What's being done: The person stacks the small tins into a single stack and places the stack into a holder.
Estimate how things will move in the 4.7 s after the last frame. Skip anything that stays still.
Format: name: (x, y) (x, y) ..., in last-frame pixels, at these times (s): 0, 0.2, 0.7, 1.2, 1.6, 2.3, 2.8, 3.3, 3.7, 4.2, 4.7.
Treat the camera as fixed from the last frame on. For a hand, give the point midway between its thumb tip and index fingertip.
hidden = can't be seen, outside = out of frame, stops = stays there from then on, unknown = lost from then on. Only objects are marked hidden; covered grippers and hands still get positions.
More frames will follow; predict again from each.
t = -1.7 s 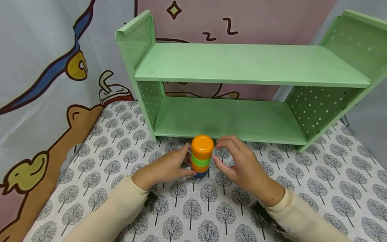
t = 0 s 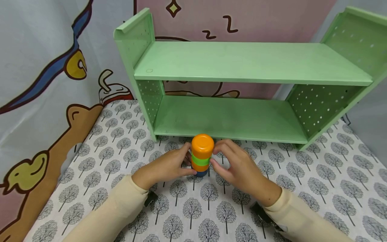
right hand: (217, 157) (217, 158) (216, 159) (216, 162) (217, 163) (216, 163) (216, 165) (215, 165) (215, 166) (211, 165) (210, 164)

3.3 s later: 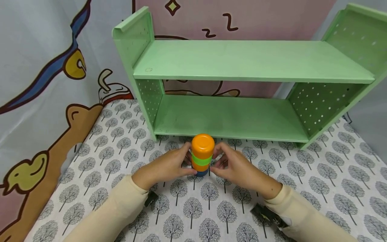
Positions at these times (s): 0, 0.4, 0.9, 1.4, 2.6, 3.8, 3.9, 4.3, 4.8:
left hand: (201, 163) (201, 163) (201, 163) (200, 159) (200, 150) (204, 154) (204, 153) (204, 153) (202, 151)
right hand: (216, 164) (215, 166) (211, 165) (211, 164) (208, 168) stops

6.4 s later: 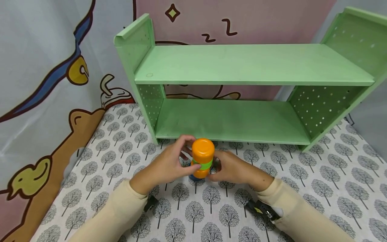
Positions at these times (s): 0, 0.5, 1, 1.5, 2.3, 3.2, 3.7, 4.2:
stack of orange, green and blue tins: (203, 160) (200, 160) (198, 160) (198, 160) (197, 160) (199, 160) (199, 155) (199, 152)
left hand: (203, 155) (201, 154) (199, 154) (199, 153) (198, 154) (199, 154) (199, 150) (197, 147)
right hand: (209, 171) (205, 170) (203, 169) (203, 172) (200, 171) (203, 173) (204, 170) (206, 167)

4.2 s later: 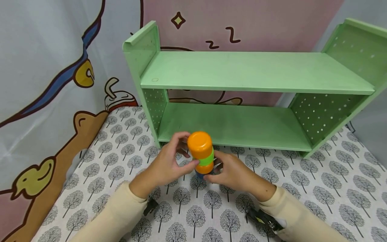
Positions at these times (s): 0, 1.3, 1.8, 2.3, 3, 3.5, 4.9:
stack of orange, green and blue tins: (202, 155) (204, 147) (204, 148) (204, 147) (204, 145) (206, 143) (219, 126)
left hand: (200, 150) (201, 148) (201, 147) (201, 147) (201, 145) (204, 142) (216, 126)
right hand: (208, 170) (209, 164) (209, 162) (210, 159) (211, 157) (213, 155) (224, 144)

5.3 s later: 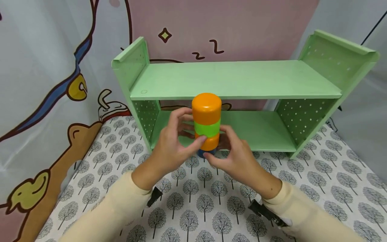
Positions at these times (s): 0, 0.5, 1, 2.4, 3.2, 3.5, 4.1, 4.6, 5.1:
stack of orange, green and blue tins: (207, 126) (208, 118) (209, 112) (215, 101) (217, 88) (217, 84) (217, 79) (219, 75) (218, 71)
left hand: (204, 125) (205, 117) (205, 111) (212, 98) (214, 85) (214, 80) (214, 75) (215, 71) (214, 68)
right hand: (212, 143) (213, 136) (213, 130) (220, 120) (221, 110) (223, 105) (221, 102) (223, 99) (223, 96)

